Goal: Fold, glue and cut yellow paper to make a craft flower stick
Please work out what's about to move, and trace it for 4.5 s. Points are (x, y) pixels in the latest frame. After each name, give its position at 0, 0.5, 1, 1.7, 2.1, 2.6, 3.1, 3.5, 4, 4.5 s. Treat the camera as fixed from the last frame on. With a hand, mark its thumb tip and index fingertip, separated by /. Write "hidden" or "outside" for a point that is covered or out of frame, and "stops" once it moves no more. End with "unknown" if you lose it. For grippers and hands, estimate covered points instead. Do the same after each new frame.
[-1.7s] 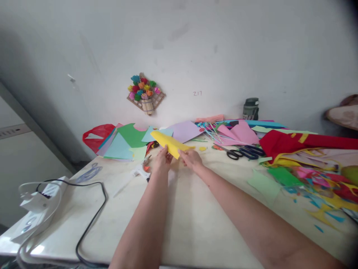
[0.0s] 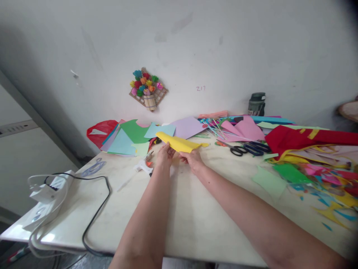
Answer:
yellow paper sheet: (178, 143) (178, 143) (178, 142) (180, 139) (180, 141) (181, 141) (181, 137) (184, 136) (182, 141) (182, 140)
black-handled scissors: (234, 149) (234, 149) (234, 149) (234, 149) (234, 149) (234, 149) (234, 149) (224, 148) (213, 146) (203, 144)
left hand: (169, 142)/(169, 143) (167, 140)/(167, 142) (163, 135)/(162, 137) (178, 139)/(178, 143) (175, 142)/(175, 146) (176, 141)/(175, 145) (183, 141)/(183, 144) (190, 145)/(188, 147) (179, 143)/(176, 145) (181, 144)/(180, 146)
right hand: (180, 152)/(180, 154) (180, 153)/(180, 154) (181, 153)/(180, 154) (184, 144)/(181, 150) (180, 150)/(179, 153) (179, 151)/(179, 155) (210, 142)/(212, 146) (234, 148)/(234, 145) (221, 147)/(221, 144) (205, 149)/(202, 143)

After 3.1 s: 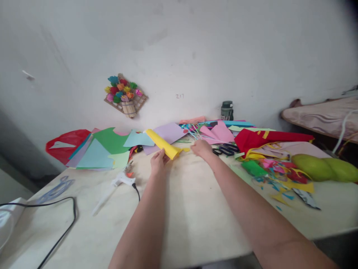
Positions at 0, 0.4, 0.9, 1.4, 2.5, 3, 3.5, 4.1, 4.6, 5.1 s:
black-handled scissors: (215, 151) (206, 151) (194, 151) (185, 150) (185, 163) (183, 162) stops
left hand: (165, 149)/(165, 152) (171, 152)/(170, 154) (161, 151)/(159, 153) stops
right hand: (191, 148)/(193, 151) (211, 151)/(212, 149) (201, 151)/(201, 149) (186, 155)/(184, 149) (182, 163)/(184, 167) (179, 162)/(182, 165) stops

